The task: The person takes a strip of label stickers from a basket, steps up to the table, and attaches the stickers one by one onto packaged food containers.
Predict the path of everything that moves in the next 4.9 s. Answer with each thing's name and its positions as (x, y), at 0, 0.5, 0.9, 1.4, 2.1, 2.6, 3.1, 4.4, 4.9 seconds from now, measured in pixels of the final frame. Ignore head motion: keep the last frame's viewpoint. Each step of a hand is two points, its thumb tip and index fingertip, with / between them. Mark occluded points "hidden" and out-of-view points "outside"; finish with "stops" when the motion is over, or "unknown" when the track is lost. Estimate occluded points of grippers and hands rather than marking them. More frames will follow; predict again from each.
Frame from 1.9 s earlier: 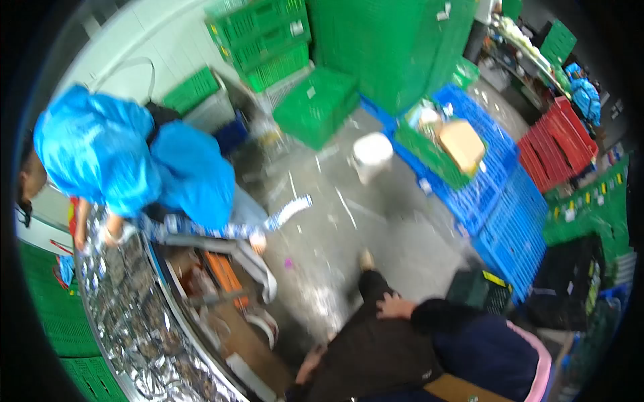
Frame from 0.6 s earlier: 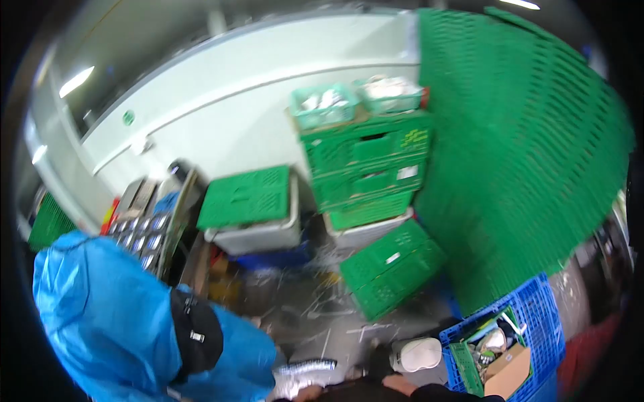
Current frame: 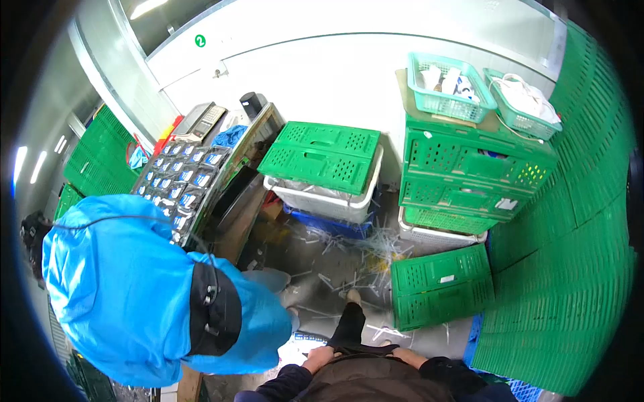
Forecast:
wooden-handled knife: hidden (439, 90) (439, 90) (439, 90) (439, 90) (441, 87) (459, 73) (509, 96) (509, 96)
looped strip of label stickers: hidden (445, 84) (445, 84) (445, 84) (445, 84) (445, 84) (445, 84) (444, 93) (457, 95)
left hand: (341, 355)/(330, 356) (315, 265)/(305, 270) (330, 243)/(324, 248) (340, 218)/(333, 217) (318, 209)/(317, 212) (328, 182)/(325, 183) (359, 111)/(358, 111) (371, 122)/(374, 118) (373, 125)/(375, 120)
right hand: (381, 357)/(386, 357) (373, 293)/(377, 296) (377, 245)/(382, 247) (404, 219)/(404, 216) (439, 73)/(443, 76) (436, 85)/(443, 93) (461, 80)/(469, 83) (437, 90)/(433, 89) (454, 91)/(453, 90)

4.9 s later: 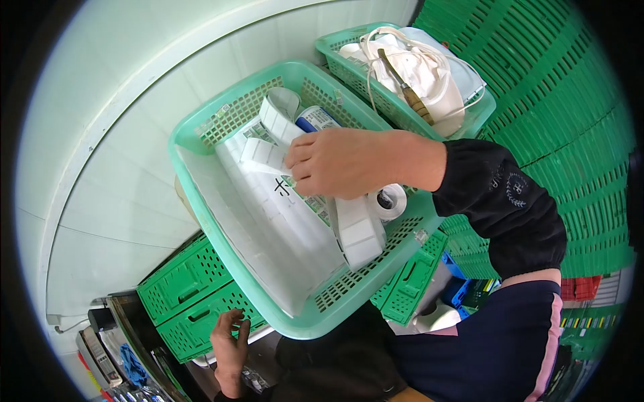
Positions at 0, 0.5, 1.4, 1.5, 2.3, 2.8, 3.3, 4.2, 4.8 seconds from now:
long strip of QR label stickers: (272, 159) (281, 159) (274, 149) (277, 140) (289, 151) (288, 163) (235, 166) (230, 120) (163, 169)
looped strip of label stickers: (354, 221) (357, 216) (358, 203) (356, 202) (361, 199) (351, 195) (280, 241) (280, 232) (283, 188)
left hand: (246, 324)/(240, 316) (217, 311)/(209, 302) (250, 158)/(257, 132) (254, 151)/(262, 125) (236, 142)/(241, 116) (284, 160)/(283, 142) (201, 128)/(225, 123) (225, 138)/(240, 127) (113, 191)/(134, 152)
right hand: (325, 186)/(320, 185) (328, 183)/(325, 175) (307, 157)/(286, 152) (306, 161)/(286, 163) (312, 153)/(308, 151) (293, 123)/(284, 119) (290, 198)/(260, 197) (254, 184)/(291, 172) (292, 166)/(318, 169)

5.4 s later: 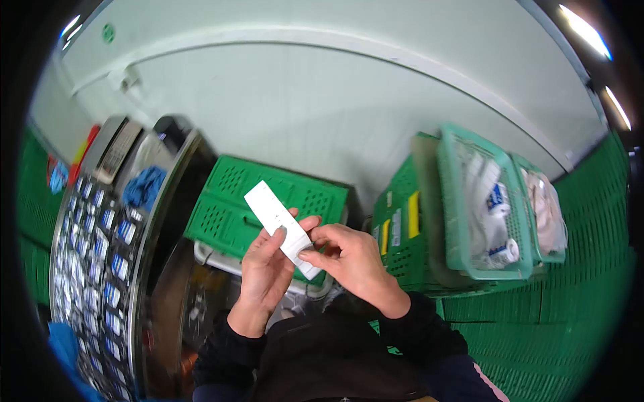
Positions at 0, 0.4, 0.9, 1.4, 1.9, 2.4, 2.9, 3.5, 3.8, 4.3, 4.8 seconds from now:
long strip of QR label stickers: (283, 228) (185, 285) (143, 295) (129, 277) (109, 296) (105, 311) (103, 301) (104, 307) (100, 303) (87, 299) (77, 299)
left hand: (280, 227)/(296, 212) (179, 290)/(182, 272) (140, 297)/(137, 285) (127, 277)/(126, 271) (105, 294)/(104, 289) (101, 311)/(101, 306) (101, 301)/(101, 297) (100, 310)/(101, 306) (98, 308)/(98, 304) (92, 307)/(91, 300) (90, 322)/(92, 317)
right hand: (307, 257)/(316, 240) (203, 294)/(207, 288) (170, 248)/(173, 256) (163, 265)/(168, 265) (119, 293)/(128, 294) (114, 305)/(119, 305) (109, 288)/(116, 294) (105, 291)/(110, 294) (102, 286)/(103, 285) (80, 261)/(83, 262) (79, 255)/(80, 255)

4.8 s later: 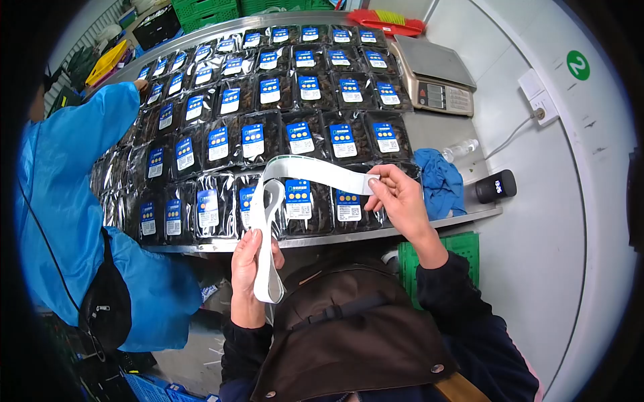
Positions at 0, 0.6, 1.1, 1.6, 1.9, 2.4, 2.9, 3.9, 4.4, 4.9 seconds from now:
long strip of QR label stickers: (274, 186) (296, 255) (295, 254) (258, 266) (231, 303) (257, 273) (217, 295) (288, 268) (251, 297) (171, 301)
left hand: (254, 232)/(266, 233) (229, 303)/(228, 300) (233, 313)/(241, 315) (232, 322)/(232, 330) (225, 314)/(226, 322) (222, 310)/(227, 313) (145, 399)/(145, 377) (297, 233)/(302, 230) (299, 263)/(309, 255) (254, 323)/(256, 307)
right hand: (374, 181)/(369, 178) (382, 142)/(367, 136) (401, 133)/(385, 128) (324, 181)/(306, 186) (252, 311)/(228, 298) (265, 254)/(261, 255) (277, 211)/(276, 217) (285, 261)/(288, 254) (238, 302)/(231, 295) (135, 304)/(131, 308)

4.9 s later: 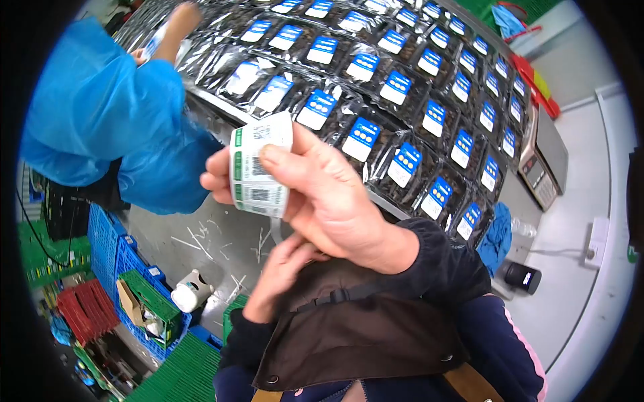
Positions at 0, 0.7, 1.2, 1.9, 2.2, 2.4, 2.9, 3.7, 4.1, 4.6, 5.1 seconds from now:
long strip of QR label stickers: (262, 171) (250, 127) (287, 181) (429, 216) (397, 234) (335, 202) (344, 178) (456, 210) (466, 233) (461, 211) (465, 207)
small QR sticker: hidden hidden hidden hidden hidden hidden hidden hidden (459, 223) (460, 223) (448, 232)
left hand: (312, 248)/(319, 232) (291, 222)/(285, 204) (266, 245)/(263, 232) (258, 343)/(256, 339) (128, 389)/(158, 375) (223, 157)/(307, 160) (357, 148)/(362, 146) (455, 211)/(456, 211) (459, 227)/(463, 225) (457, 216)/(457, 219) (463, 208)/(465, 209)
right hand: (267, 145)/(239, 145) outside (335, 143)/(312, 129) (546, 69)/(531, 59) (479, 76)/(446, 50) (352, 192)/(334, 147) (367, 230)/(363, 216) (473, 227)/(477, 220) (481, 235)/(482, 227) (477, 235)/(481, 227) (470, 235)/(467, 232)

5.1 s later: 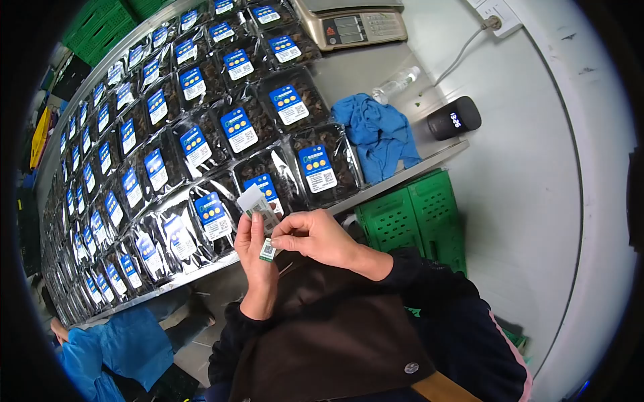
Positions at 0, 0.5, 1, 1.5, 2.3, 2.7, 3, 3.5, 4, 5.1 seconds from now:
long strip of QR label stickers: (258, 208) (280, 229) (277, 223) (277, 235) (256, 251) (245, 261) (221, 272) (226, 275) (208, 281) (189, 292)
small QR sticker: (268, 250) (338, 164) (337, 162) (337, 162) (337, 162) (337, 162) (337, 162) (337, 162) (337, 162) hidden
small QR sticker: hidden hidden hidden (273, 222) (284, 186) (284, 186) (284, 186) (284, 186) (284, 186) hidden
small QR sticker: hidden hidden hidden hidden hidden hidden (204, 264) (220, 213) (200, 225) hidden
small QR sticker: hidden hidden hidden hidden hidden hidden hidden hidden (201, 271) (182, 254)
left hand: (254, 216)/(263, 206) (274, 224)/(279, 228) (273, 224)/(276, 229) (269, 228)/(269, 241) (244, 244)/(251, 258) (231, 252)/(239, 261) (210, 268)/(222, 277) (211, 268)/(224, 282) (200, 278)/(210, 278) (180, 288)/(190, 295)
right hand: (278, 238)/(278, 234) (340, 162)/(346, 156) (294, 206)/(295, 187) (278, 217)/(277, 212) (257, 229)/(256, 216) (235, 237)/(239, 233) (214, 260)/(219, 251) (225, 214)/(230, 201) (205, 275)/(203, 268) (183, 254)/(188, 240)

